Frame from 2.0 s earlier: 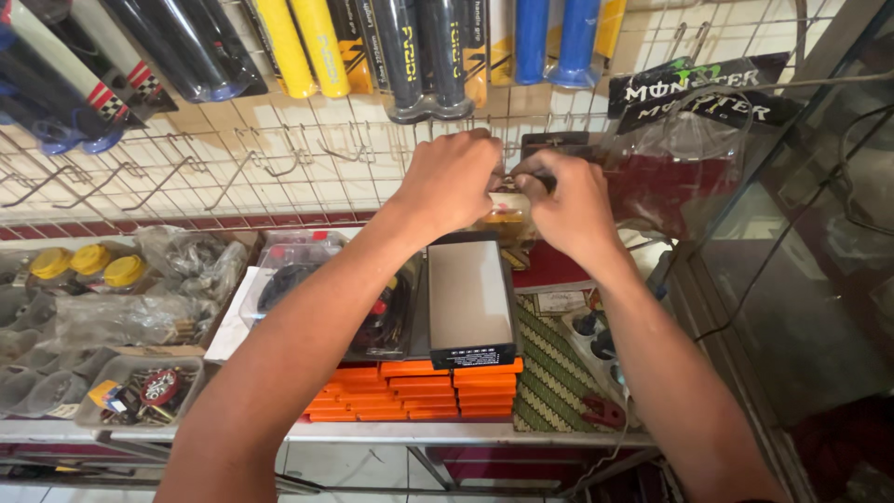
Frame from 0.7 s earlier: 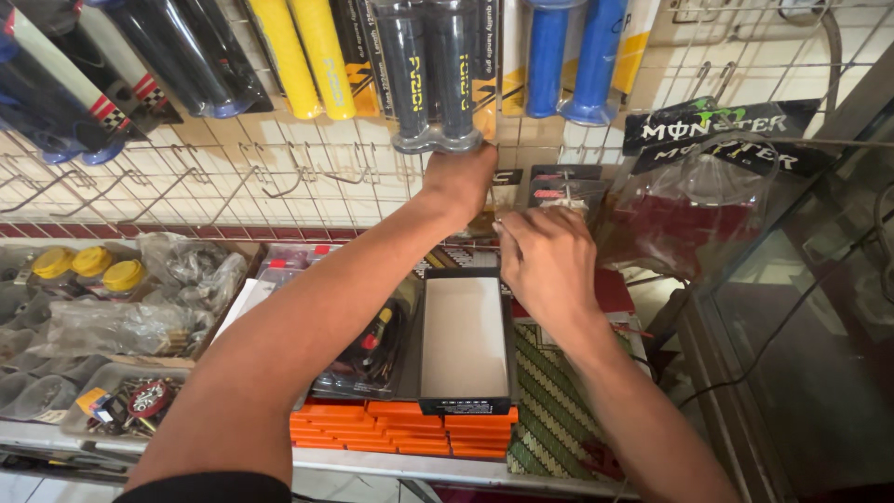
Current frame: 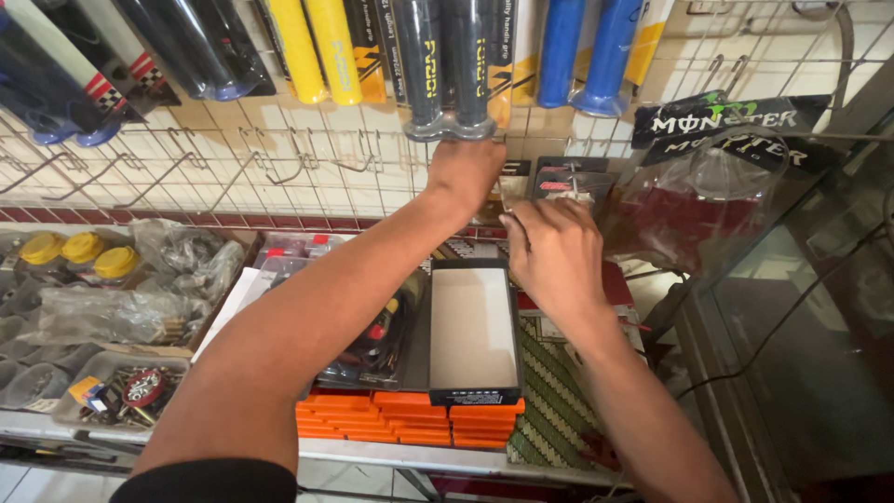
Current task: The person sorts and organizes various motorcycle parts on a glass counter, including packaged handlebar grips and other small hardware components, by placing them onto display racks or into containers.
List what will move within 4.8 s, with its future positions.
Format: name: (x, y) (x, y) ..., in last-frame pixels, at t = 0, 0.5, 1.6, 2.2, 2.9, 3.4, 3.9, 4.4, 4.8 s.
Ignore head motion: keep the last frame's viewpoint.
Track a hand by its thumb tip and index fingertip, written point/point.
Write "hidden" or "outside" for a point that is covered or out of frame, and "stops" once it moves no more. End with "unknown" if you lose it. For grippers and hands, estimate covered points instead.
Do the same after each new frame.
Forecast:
left hand: (481, 166)/(484, 168) (484, 196)/(490, 181) outside outside unknown
right hand: (510, 219)/(511, 210) (545, 234)/(533, 194) outside outside unknown

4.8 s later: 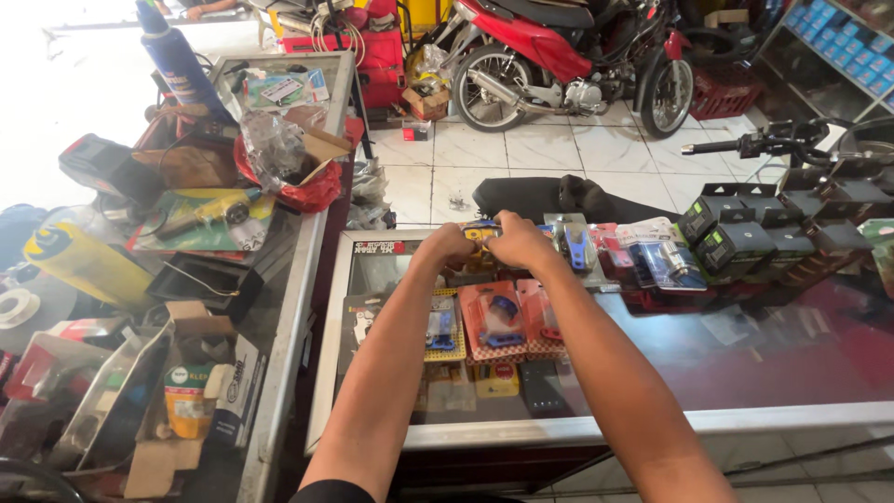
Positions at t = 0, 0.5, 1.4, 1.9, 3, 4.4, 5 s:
gold part in blue-and-yellow topped bag: (479, 243) (475, 230) (540, 302) (597, 362) outside hidden hidden
left hand: (482, 247)/(468, 260) (471, 237)/(466, 239) (547, 291)/(539, 275) (599, 343)/(590, 338) outside unknown
right hand: (483, 243)/(498, 221) (486, 233)/(489, 211) (561, 284)/(560, 282) (618, 349)/(615, 344) outside unknown

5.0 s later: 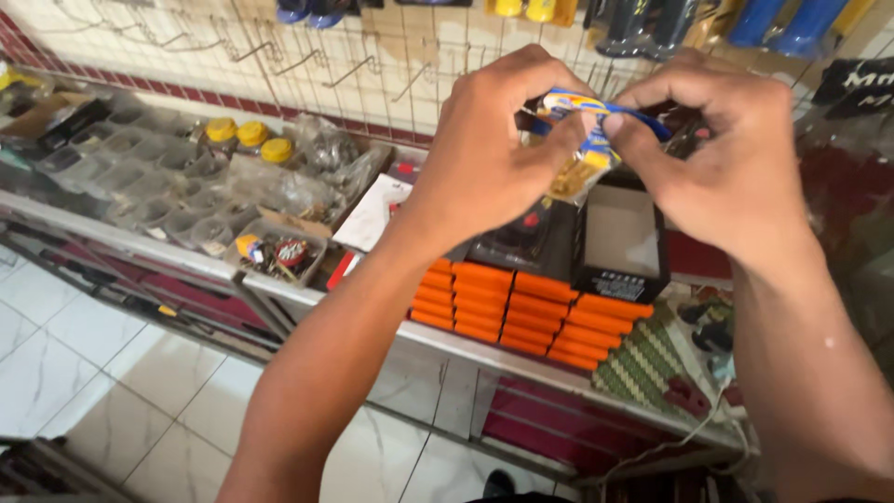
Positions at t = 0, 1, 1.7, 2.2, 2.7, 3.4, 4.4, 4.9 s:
gold part in blue-and-yellow topped bag: (584, 144) (586, 120) (585, 130) (586, 125) (582, 126) (582, 128) (596, 104) (596, 104)
left hand: (582, 124)/(579, 107) (580, 105)/(585, 99) (586, 119)/(585, 109) (589, 112)/(586, 104) (590, 114)/(586, 112) (571, 117)/(571, 95) (572, 98)/(581, 87) (567, 101)/(574, 94)
right hand: (620, 124)/(623, 113) (607, 109)/(608, 97) (609, 118)/(599, 114) (611, 113)/(606, 109) (611, 115)/(603, 112) (608, 115)/(606, 104) (585, 147)/(589, 143) (586, 149)/(594, 148)

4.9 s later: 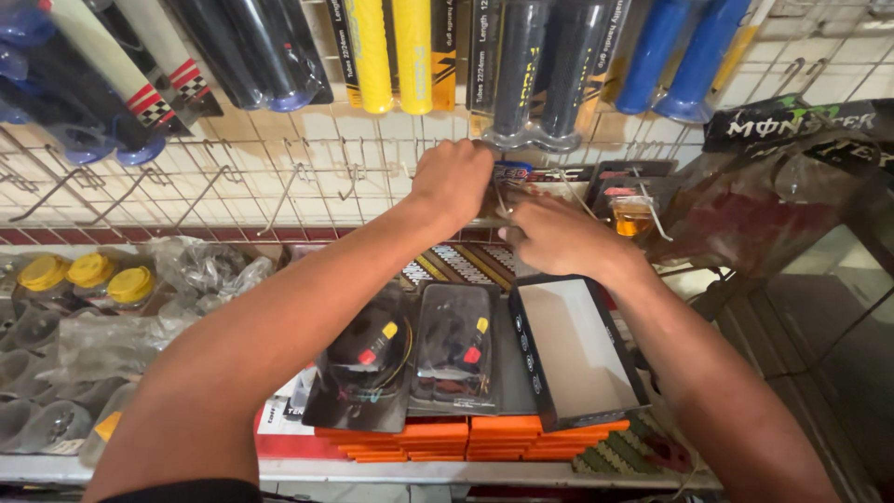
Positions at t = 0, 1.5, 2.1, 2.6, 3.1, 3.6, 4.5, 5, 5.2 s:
left hand: (472, 180)/(477, 170) outside/(272, 482) outside unknown
right hand: (508, 237)/(515, 229) outside/(334, 502) outside unknown

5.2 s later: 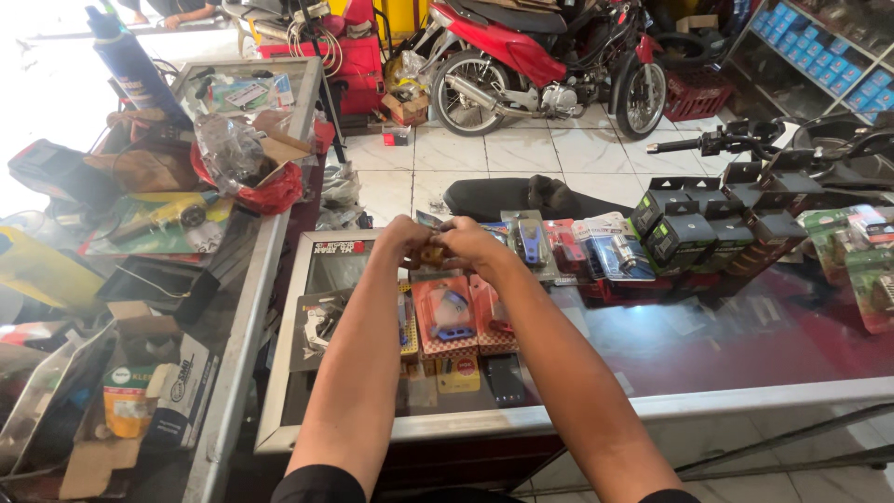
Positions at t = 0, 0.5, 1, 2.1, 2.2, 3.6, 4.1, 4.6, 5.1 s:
gold part in dark teal-topped bag: (432, 245) (450, 209) (551, 299) outside outside hidden hidden hidden hidden
left hand: (438, 237)/(427, 244) (445, 212)/(440, 205) (560, 295)/(556, 277) outside outside unknown
right hand: (433, 236)/(437, 229) (484, 203)/(490, 185) (572, 289)/(575, 281) outside outside unknown

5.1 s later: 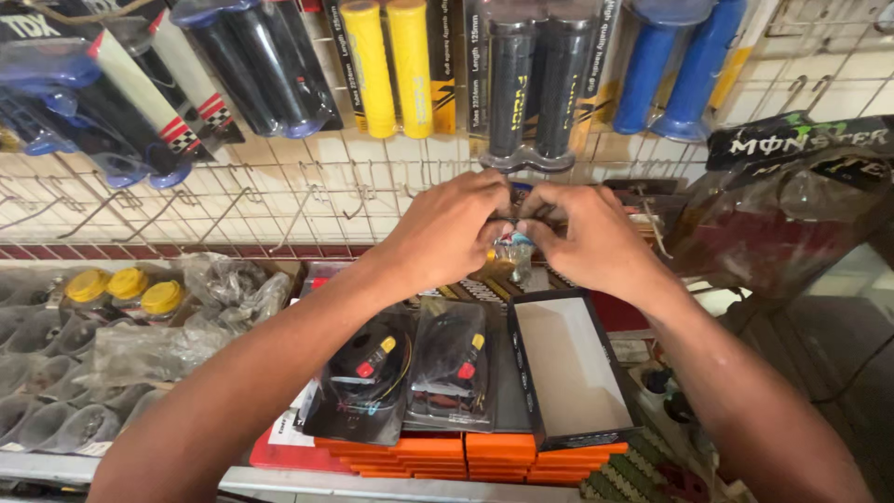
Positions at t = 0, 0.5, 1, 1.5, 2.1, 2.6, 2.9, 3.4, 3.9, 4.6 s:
gold part in dark teal-topped bag: (508, 251) (498, 256) (501, 234) (501, 227) (504, 228) (497, 229) (497, 245) (497, 245) hidden hidden
left hand: (501, 231)/(500, 217) (490, 234)/(486, 221) (474, 229)/(478, 202) (468, 223)/(486, 185) (468, 219)/(482, 190) (459, 227)/(473, 187) (456, 254)/(472, 203) (403, 399)/(398, 351) outside outside
right hand: (531, 231)/(532, 221) (515, 231)/(519, 227) (512, 219)/(508, 199) (521, 212)/(510, 186) (527, 221)/(516, 181) (520, 220)/(516, 187) (539, 266)/(530, 220) (469, 468)/(437, 415) outside outside

